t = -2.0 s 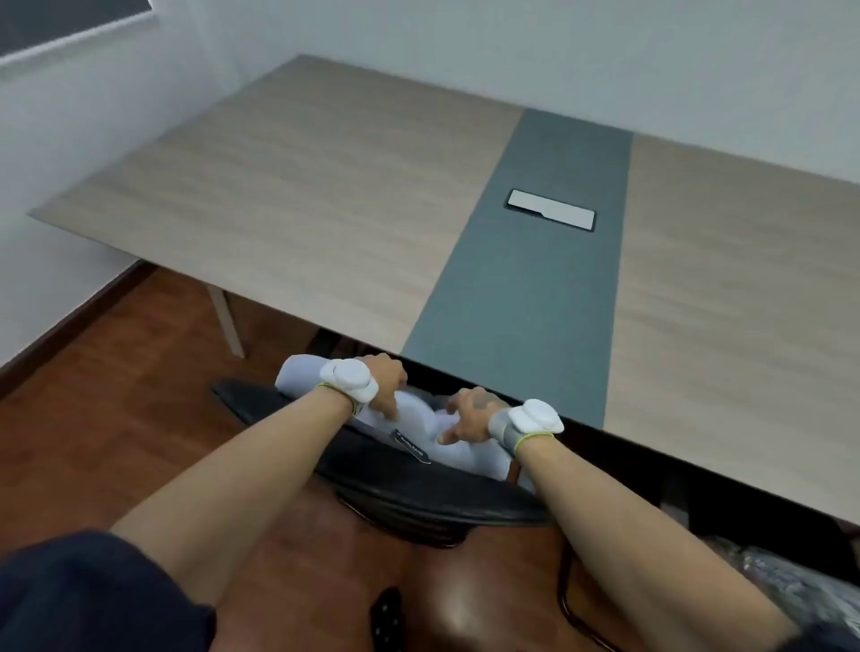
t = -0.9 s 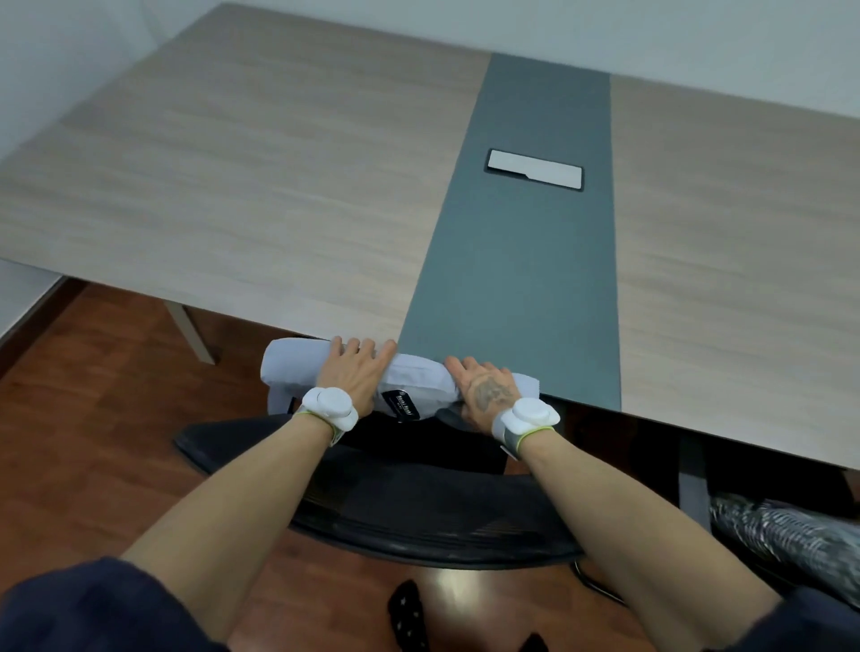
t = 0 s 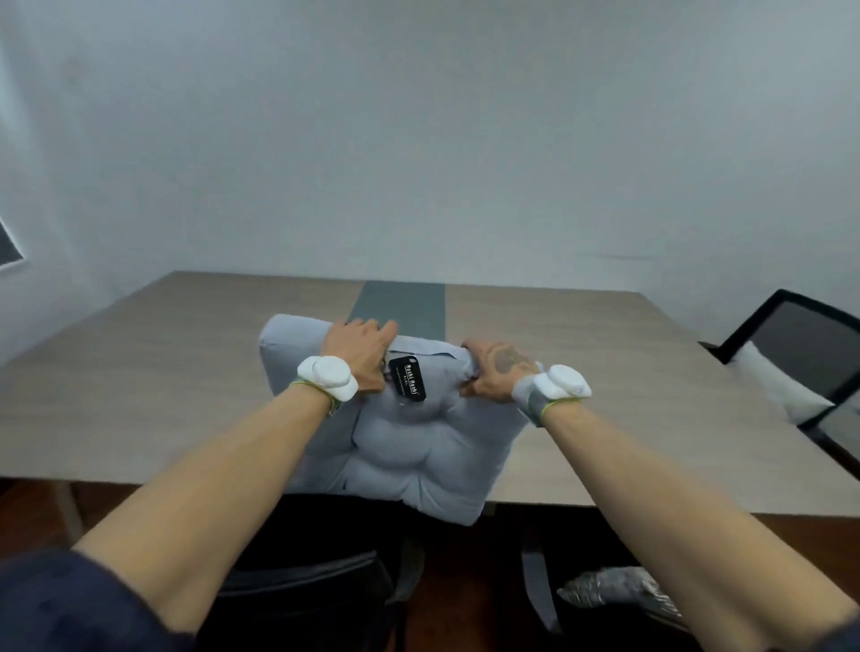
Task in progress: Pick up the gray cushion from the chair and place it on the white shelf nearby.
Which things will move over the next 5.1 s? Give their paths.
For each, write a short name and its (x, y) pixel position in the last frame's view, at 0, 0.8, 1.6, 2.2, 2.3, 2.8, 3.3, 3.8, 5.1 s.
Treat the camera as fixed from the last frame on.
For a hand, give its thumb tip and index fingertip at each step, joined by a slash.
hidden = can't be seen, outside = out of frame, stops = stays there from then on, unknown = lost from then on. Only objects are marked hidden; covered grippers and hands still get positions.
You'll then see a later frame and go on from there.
gray tufted cushion: (396, 428) outside outside outside outside outside outside outside outside
left hand: (377, 371)/(382, 342) outside outside outside outside outside outside outside outside
right hand: (462, 391)/(464, 355) outside outside unknown

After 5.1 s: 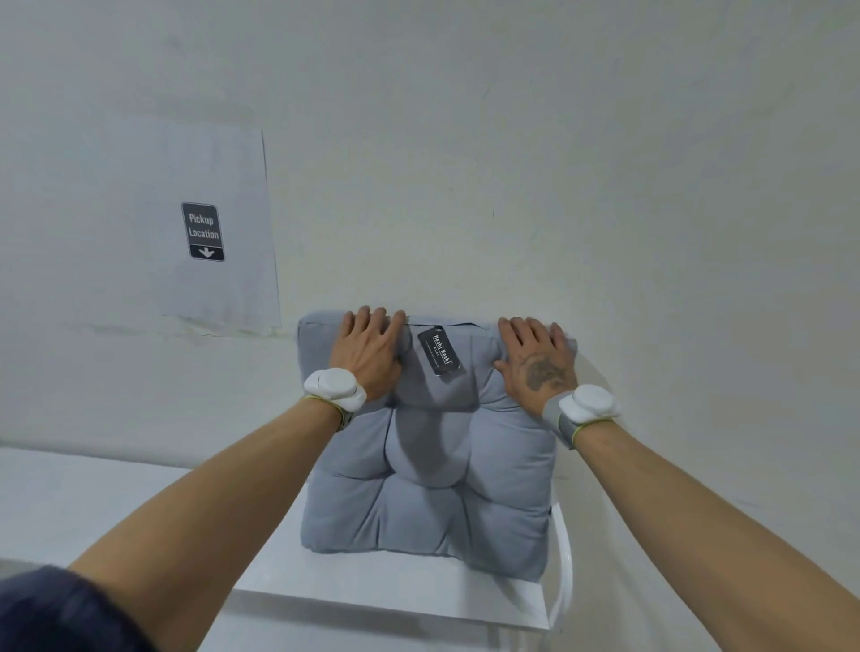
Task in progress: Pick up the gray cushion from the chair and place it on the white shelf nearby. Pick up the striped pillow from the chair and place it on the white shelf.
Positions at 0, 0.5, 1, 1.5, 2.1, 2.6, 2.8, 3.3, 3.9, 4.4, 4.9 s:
left hand: (391, 355)/(397, 311) (331, 366)/(331, 341) (46, 651)/(23, 628) unknown
right hand: (497, 362)/(505, 321) (390, 365)/(402, 333) (129, 573)/(143, 522) unknown

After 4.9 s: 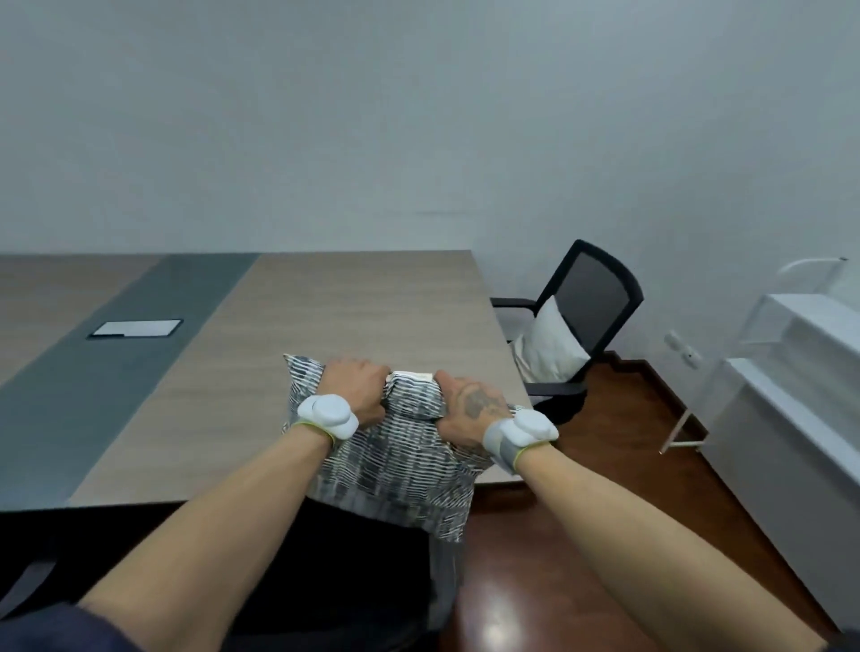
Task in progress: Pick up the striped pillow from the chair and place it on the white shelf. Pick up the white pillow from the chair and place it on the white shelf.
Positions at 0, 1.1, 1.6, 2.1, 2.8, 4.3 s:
black and white striped pillow: (400, 450) outside outside outside outside outside
left hand: (373, 402)/(377, 387) outside outside outside outside (714, 231)/(711, 230)
right hand: (444, 418)/(441, 393) outside outside outside outside (763, 238)/(757, 229)

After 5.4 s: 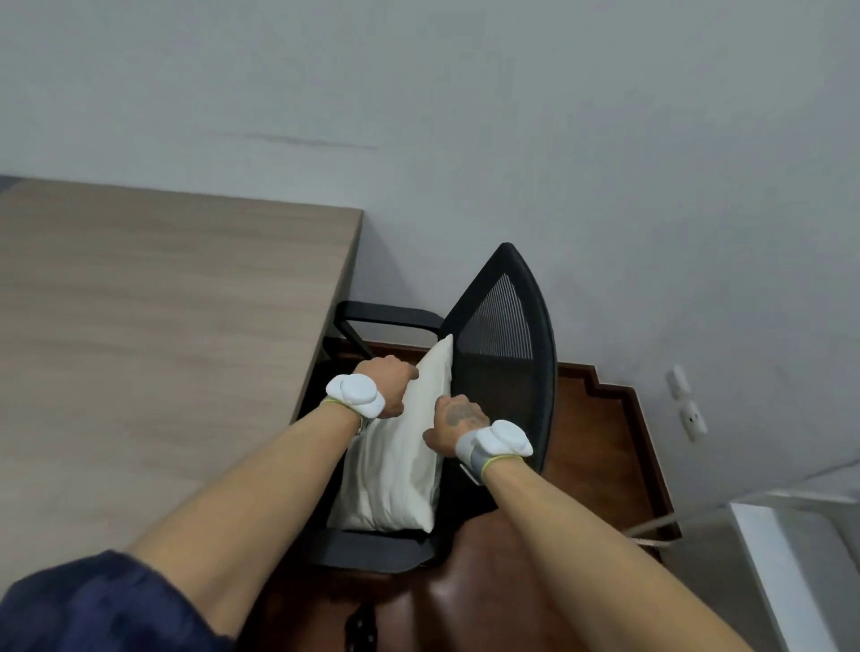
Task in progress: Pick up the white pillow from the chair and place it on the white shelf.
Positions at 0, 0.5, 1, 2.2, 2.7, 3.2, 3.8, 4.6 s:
white pillow: (399, 450) (405, 472) (392, 464) (456, 255) (760, 303) outside outside outside
left hand: (392, 398)/(417, 370) (405, 401)/(440, 383) (376, 387)/(378, 386) (387, 194)/(399, 137) outside outside outside outside
right hand: (429, 433)/(442, 414) (403, 449)/(434, 433) (398, 455)/(426, 425) (532, 212)/(531, 170) outside outside outside outside

